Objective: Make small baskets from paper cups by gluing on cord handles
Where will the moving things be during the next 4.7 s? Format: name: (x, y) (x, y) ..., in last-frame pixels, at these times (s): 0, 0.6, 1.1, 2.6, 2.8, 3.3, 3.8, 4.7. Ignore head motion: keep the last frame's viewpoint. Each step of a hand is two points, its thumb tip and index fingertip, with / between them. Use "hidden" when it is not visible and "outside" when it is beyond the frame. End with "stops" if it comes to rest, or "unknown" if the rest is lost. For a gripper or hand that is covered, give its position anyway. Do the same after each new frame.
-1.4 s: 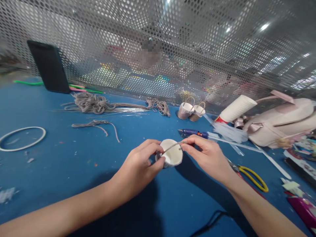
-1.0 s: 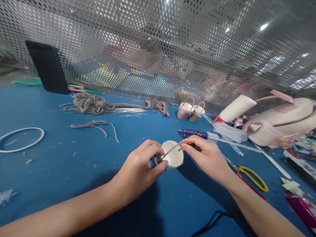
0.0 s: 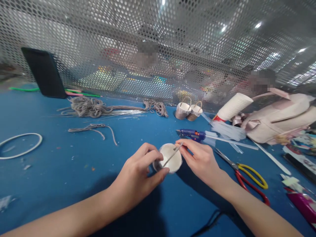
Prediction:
cord-wrapped paper cup basket with grey handle: (169, 159) (166, 160) (170, 162) (173, 169) (173, 169) (171, 159) (171, 153) (176, 157)
left hand: (163, 168)/(163, 166) (165, 146)/(169, 147) (164, 149)/(167, 146) (168, 156)/(169, 154) (166, 156)/(166, 155) (160, 150)/(160, 152) (162, 149)/(165, 147) (174, 166)/(174, 149)
right hand: (181, 146)/(174, 146) (173, 143)/(168, 146) (179, 146)/(172, 142) (170, 151)/(167, 153) (170, 150)/(166, 153) (189, 160)/(179, 147) (175, 165)/(174, 144) (187, 153)/(184, 154)

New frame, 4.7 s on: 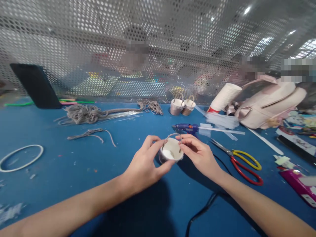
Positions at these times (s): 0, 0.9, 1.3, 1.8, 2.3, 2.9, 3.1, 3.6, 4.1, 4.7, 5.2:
cord-wrapped paper cup basket with grey handle: (171, 151) (173, 156) (172, 156) (173, 157) (176, 159) (176, 158) (177, 158) (177, 157) (176, 158) (175, 159) (172, 157)
left hand: (170, 160)/(168, 144) (168, 164)/(173, 148) (168, 163)/(173, 148) (167, 167)/(171, 147) (165, 163)/(168, 169) (169, 156)/(168, 156) (167, 158)/(167, 156) (167, 157)/(169, 164) (165, 158)/(168, 163) (161, 157)/(165, 161) (162, 149)/(167, 150)
right hand: (181, 146)/(178, 148) (184, 146)/(182, 149) (185, 148)/(182, 148) (186, 148)/(181, 149) (186, 148)/(181, 150) (186, 148)/(180, 150) (187, 148)/(181, 152) (186, 149)/(181, 156) (185, 152)/(179, 157) (188, 153)/(182, 160) (185, 154)/(182, 160)

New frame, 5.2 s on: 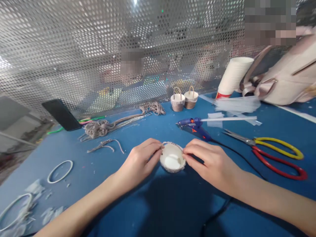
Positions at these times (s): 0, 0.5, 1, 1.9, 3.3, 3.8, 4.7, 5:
cord-wrapped paper cup basket with grey handle: (172, 159) (171, 159) (169, 149) (161, 145) (162, 148) (160, 147) (157, 148) (157, 149)
left hand: (161, 151)/(166, 151) (162, 155)/(167, 143) (171, 160)/(166, 142) (168, 157)/(156, 135) (161, 137)/(162, 135) (157, 136)/(158, 139) (150, 139)/(150, 143) (148, 142)/(148, 143)
right hand: (186, 154)/(183, 161) (183, 154)/(181, 160) (179, 144)/(176, 138) (160, 132)/(158, 133) (160, 132)/(158, 134) (163, 130)/(158, 128) (158, 136)/(150, 135) (158, 137)/(157, 139)

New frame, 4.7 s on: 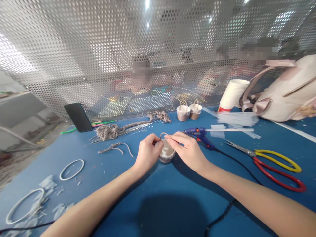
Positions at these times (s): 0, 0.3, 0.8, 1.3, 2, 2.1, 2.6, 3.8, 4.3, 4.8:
cord-wrapped paper cup basket with grey handle: (166, 151) (167, 152) (165, 154) (164, 153) (166, 153) (168, 153) (171, 154) (175, 163) stops
left hand: (159, 143)/(160, 146) (158, 145)/(158, 147) (156, 152)/(159, 151) (155, 156)/(157, 154) (159, 158)/(162, 153) (164, 161)/(163, 157) (169, 164)/(167, 160) (168, 152)/(174, 156) (169, 151)/(171, 156) (166, 150)/(169, 153)
right hand: (169, 140)/(162, 139) (170, 140)/(168, 142) (170, 141)/(168, 143) (170, 142)/(168, 147) (170, 141)/(168, 145) (170, 141)/(167, 144) (173, 139)/(171, 144) (175, 145)/(171, 149) (174, 145)/(169, 148) (186, 144)/(182, 144)

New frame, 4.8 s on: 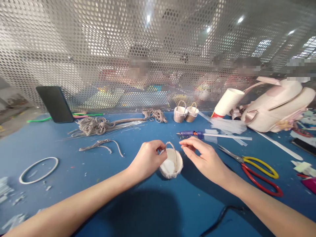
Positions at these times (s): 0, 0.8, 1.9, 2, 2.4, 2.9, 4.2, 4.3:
blue hot glue gun: (194, 135) (194, 136) (197, 136) (200, 136) (208, 144) hidden (229, 148) (222, 146)
left hand: (163, 152)/(165, 156) (161, 154)/(165, 152) (169, 174)/(170, 150) (170, 174)/(169, 153) (170, 176)/(165, 158) (163, 177)/(162, 158) (170, 173)/(162, 148) (172, 178)/(161, 146)
right hand: (185, 148)/(180, 147) (195, 143)/(194, 139) (191, 140)/(193, 145) (192, 141)/(192, 144) (200, 150)/(198, 155) unknown

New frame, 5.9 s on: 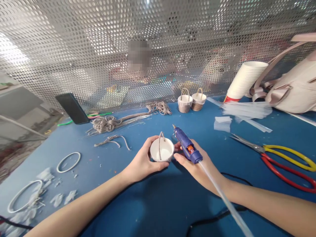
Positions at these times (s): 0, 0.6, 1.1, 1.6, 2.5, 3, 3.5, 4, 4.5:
blue hot glue gun: (187, 145) (193, 154) (188, 143) (181, 137) (177, 137) (174, 138) (178, 138) (176, 136) (175, 133)
left hand: (168, 164)/(161, 139) (159, 140)/(163, 139) (160, 140)/(164, 140) (159, 139)/(163, 142) (158, 138)/(161, 143) stops
right hand: (176, 155)/(178, 148) (189, 162)/(190, 165) (188, 153)/(189, 157) (184, 151)/(188, 158) (181, 150)/(190, 153) (177, 149)/(181, 152) (178, 150)/(188, 156) (176, 151)/(186, 159) (176, 150)/(185, 161)

